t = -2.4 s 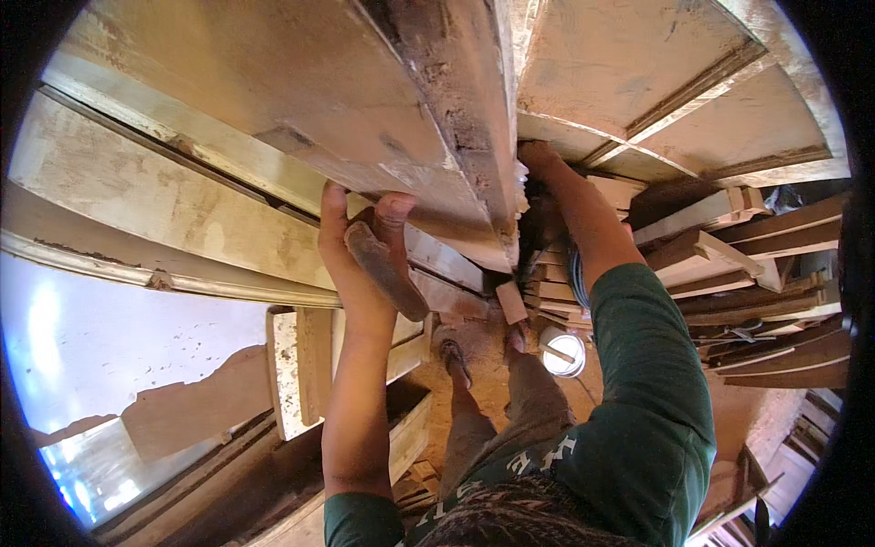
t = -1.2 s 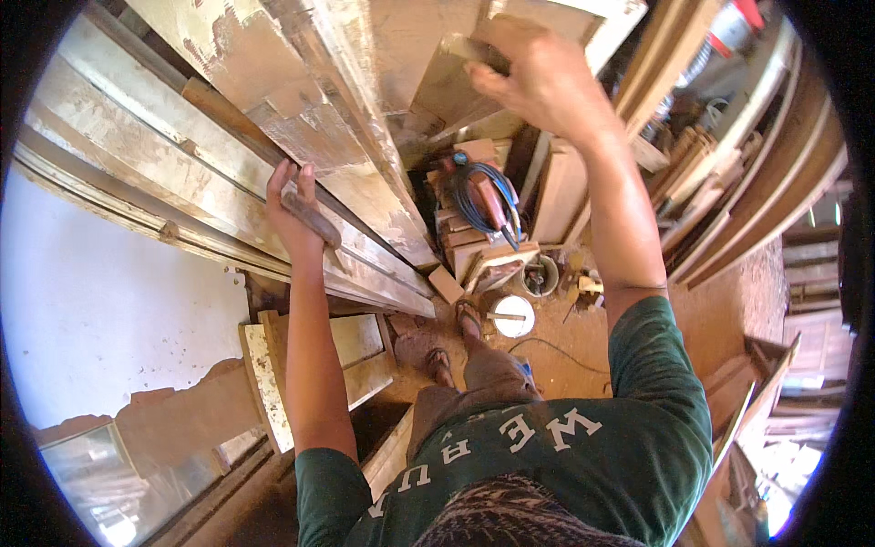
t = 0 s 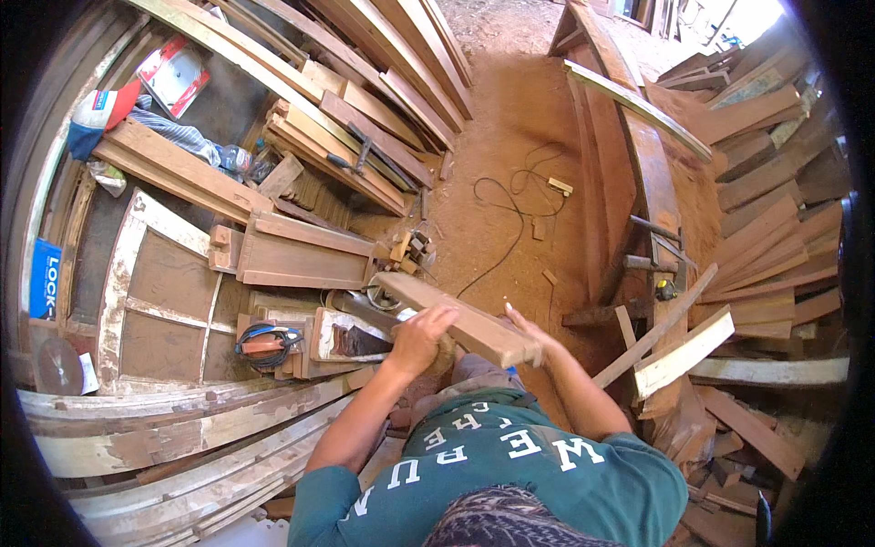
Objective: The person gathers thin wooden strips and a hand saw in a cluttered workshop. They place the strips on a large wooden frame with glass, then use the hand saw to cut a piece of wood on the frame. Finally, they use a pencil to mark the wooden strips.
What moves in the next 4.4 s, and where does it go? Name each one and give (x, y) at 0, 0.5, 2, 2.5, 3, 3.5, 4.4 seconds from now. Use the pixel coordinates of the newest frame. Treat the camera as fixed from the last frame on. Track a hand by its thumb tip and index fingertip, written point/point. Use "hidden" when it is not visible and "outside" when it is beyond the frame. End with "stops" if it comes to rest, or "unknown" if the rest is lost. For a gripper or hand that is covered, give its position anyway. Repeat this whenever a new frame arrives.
hand saw with wooden handle: hidden (477, 268) (485, 109) (503, 102) (519, 100) (480, 83) (477, 75)
slotted wooden miter box: (455, 317) (525, 267) (506, 140) (524, 114) (537, 105) (498, 80) (498, 70)
left hand: (440, 326)/(455, 313) (477, 256)/(477, 244) (485, 128)/(487, 113) (400, 73)/(382, 68) (292, 45)/(285, 54) (293, 40)/(289, 43) (268, 50)/(262, 57)
right hand: (504, 305)/(482, 324) (534, 277)/(518, 284) (511, 116)/(502, 137) (516, 103)/(517, 116) (532, 100)/(532, 108) (491, 77)/(494, 84) (493, 70)/(501, 77)

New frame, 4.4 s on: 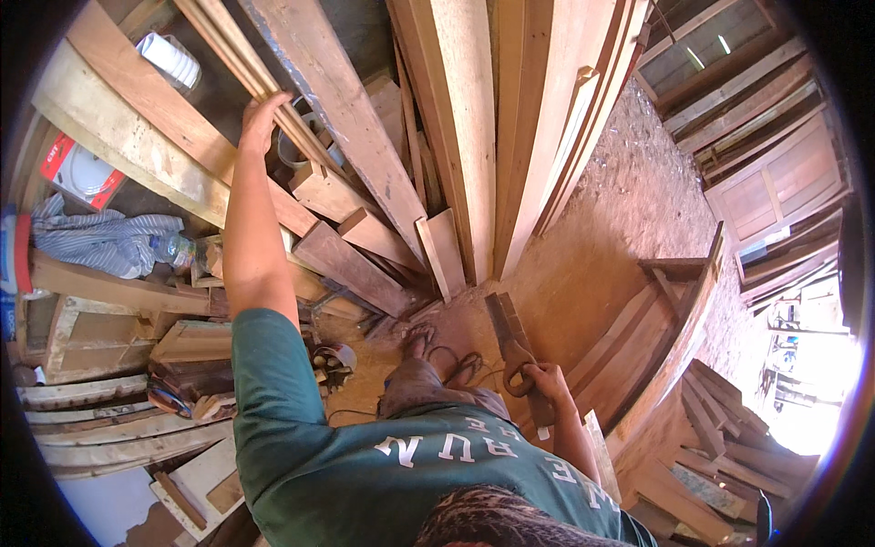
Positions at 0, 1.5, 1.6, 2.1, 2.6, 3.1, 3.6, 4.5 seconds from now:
hand saw with wooden handle: (509, 345) (530, 332) (536, 338) (578, 328) (590, 340) (580, 353) (604, 321) (715, 198)
slotted wooden miter box: (529, 366) (538, 345) (546, 345) (569, 360) (581, 372) (582, 367) (607, 330) (717, 208)
bundle of long thin wooden strips: (267, 96) (422, 229) (590, 318) (722, 333) (752, 206) (753, 153) (747, 119) (747, 101)
left hand: (289, 93)/(283, 91) outside/(339, 35) (514, 120)/(478, 131) (795, 166)/(767, 159) unknown
right hand: (524, 365)/(523, 374) (537, 351)/(535, 358) (536, 350)/(536, 357) (577, 347)/(567, 351) (590, 353)/(583, 364) (582, 365)/(577, 374) (604, 331)/(600, 340) (717, 207)/(712, 213)

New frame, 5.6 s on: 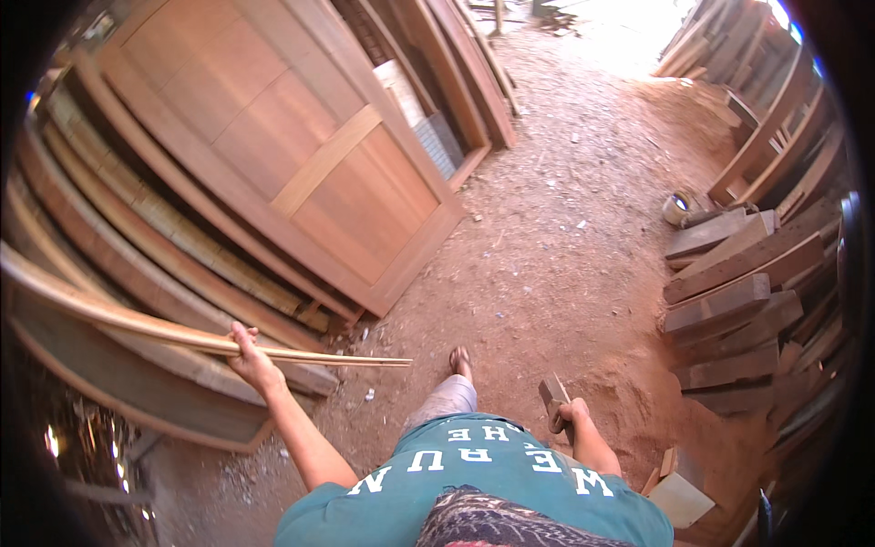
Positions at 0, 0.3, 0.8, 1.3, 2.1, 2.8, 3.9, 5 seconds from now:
hand saw with wooden handle: (551, 405) (566, 355) (592, 287) (616, 211) (610, 122) (590, 55) (514, 6) outside
slotted wooden miter box: (563, 405) (578, 356) (602, 290) (626, 210) (617, 122) (594, 54) (513, 5) outside
bundle of long thin wooden strips: (212, 343) (291, 204) (437, 94) (486, 45) (492, 25) (490, 8) outside outside
left hand: (235, 321)/(246, 327) (296, 180)/(303, 197) (464, 88)/(464, 99) (499, 36)/(495, 46) (478, 16)/(483, 21) (480, 1)/(483, 5) outside outside
right hand: (559, 410)/(569, 407) (573, 365)/(583, 369) (596, 294)/(600, 306) (619, 209)/(628, 221) (616, 121)/(620, 128) (594, 54)/(600, 59) (521, 4)/(524, 6) outside

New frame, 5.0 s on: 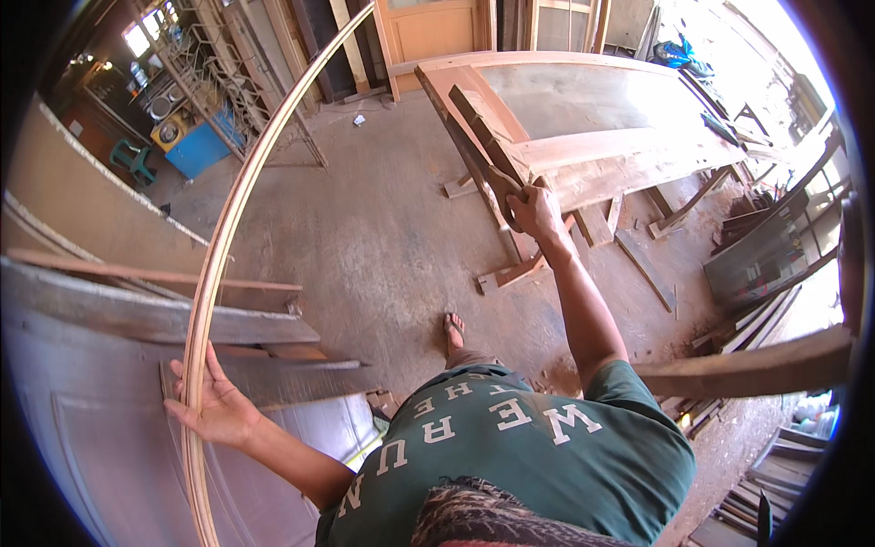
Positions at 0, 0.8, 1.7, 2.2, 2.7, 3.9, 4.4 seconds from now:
hand saw with wooden handle: (485, 170) (462, 100) (523, 60) (470, 125) (349, 185) (325, 210) (361, 195)
slotted wooden miter box: (495, 144) (472, 93) (481, 108) stops
bundle of long thin wooden strips: (209, 287) (284, 72) outside (543, 28) (528, 98) (511, 105) (505, 79)
left hand: (165, 403)/(180, 385) (235, 84)/(256, 78) outside (562, 36)/(565, 37) (578, 81)/(579, 84) (544, 104)/(539, 120) (534, 108)/(536, 105)
right hand: (509, 199)/(521, 204) (482, 113)/(488, 117) (521, 77)/(526, 84) (433, 138)/(438, 145) (323, 190)/(323, 196) (304, 223)/(304, 222) (321, 204)/(322, 207)

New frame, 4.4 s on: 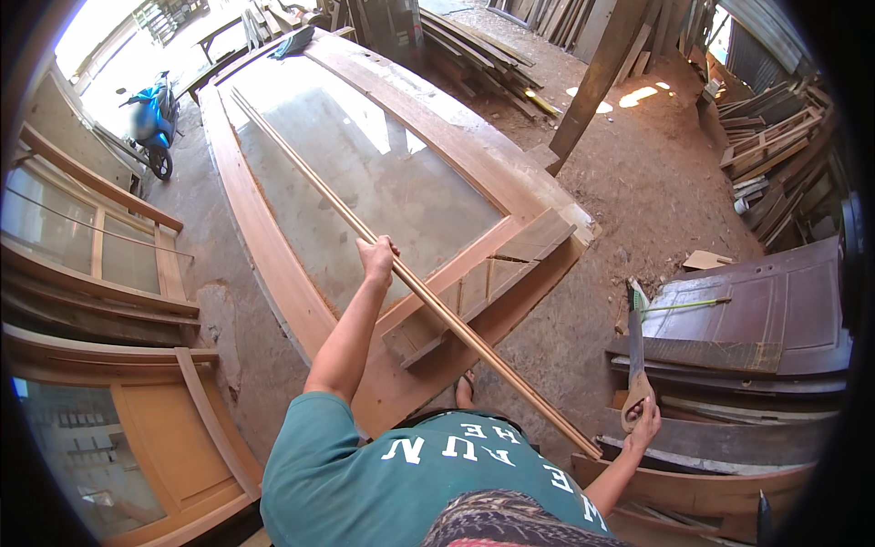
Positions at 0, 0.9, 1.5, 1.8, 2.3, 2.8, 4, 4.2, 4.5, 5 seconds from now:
hand saw with wooden handle: (637, 362) (520, 206) (404, 204) stops
bundle of long thin wooden strips: (396, 267) (355, 256) (355, 256) (355, 256) (304, 229) (254, 207) (266, 188) (272, 182) (268, 177) (266, 174)
left hand: (386, 236)/(376, 236) (279, 289)/(272, 286) (347, 473)/(337, 470) (372, 488)/(370, 486) (281, 463)/(279, 460) (272, 433)/(270, 431) (224, 220)/(227, 209) (245, 191)/(251, 179) (266, 190)/(279, 175) (267, 186)/(280, 179)
right hand: (650, 397)/(644, 399) (541, 261)/(536, 253) (420, 253)/(424, 234) (382, 307)/(403, 252) (384, 301)/(390, 281) (347, 297)/(359, 271) (334, 290)/(338, 283) (334, 295)/(338, 290) (324, 285)/(333, 276) (320, 269)/(328, 267)

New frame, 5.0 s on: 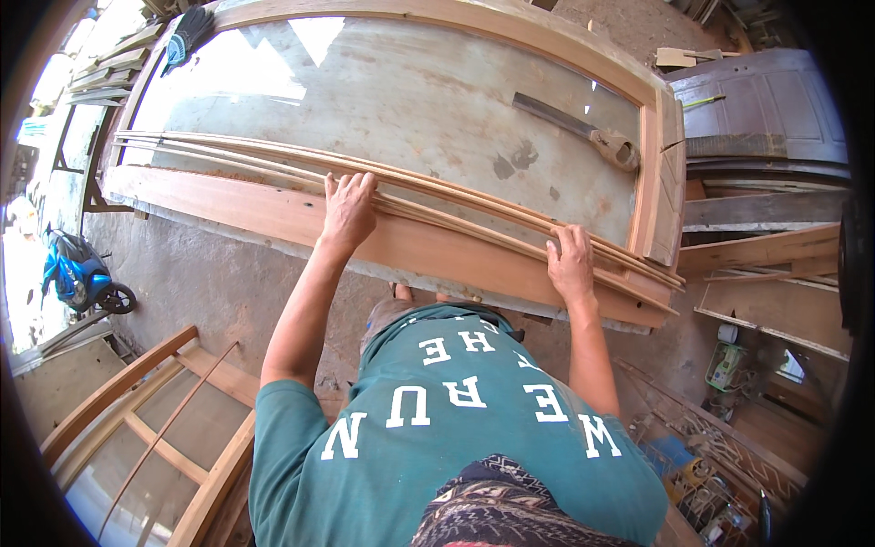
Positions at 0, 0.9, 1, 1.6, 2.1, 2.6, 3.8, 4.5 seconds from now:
bundle of long thin wooden strips: (396, 187) (352, 180) (349, 179) (339, 176) (328, 168) (325, 168) (373, 179) (482, 213)
left hand: (361, 202)/(373, 182) (372, 204)/(379, 176) (372, 204)/(378, 176) (375, 201)/(380, 177) (351, 193)/(332, 169) (302, 188)/(283, 175) (319, 205)/(311, 179) (320, 208)/(321, 207)
right hand: (549, 242)/(555, 235) (392, 166)/(395, 161) (391, 169)/(392, 163) (405, 174)/(405, 169) (432, 214)/(434, 203) (433, 209)/(434, 201) (457, 235)/(452, 231) (598, 273)/(601, 265)

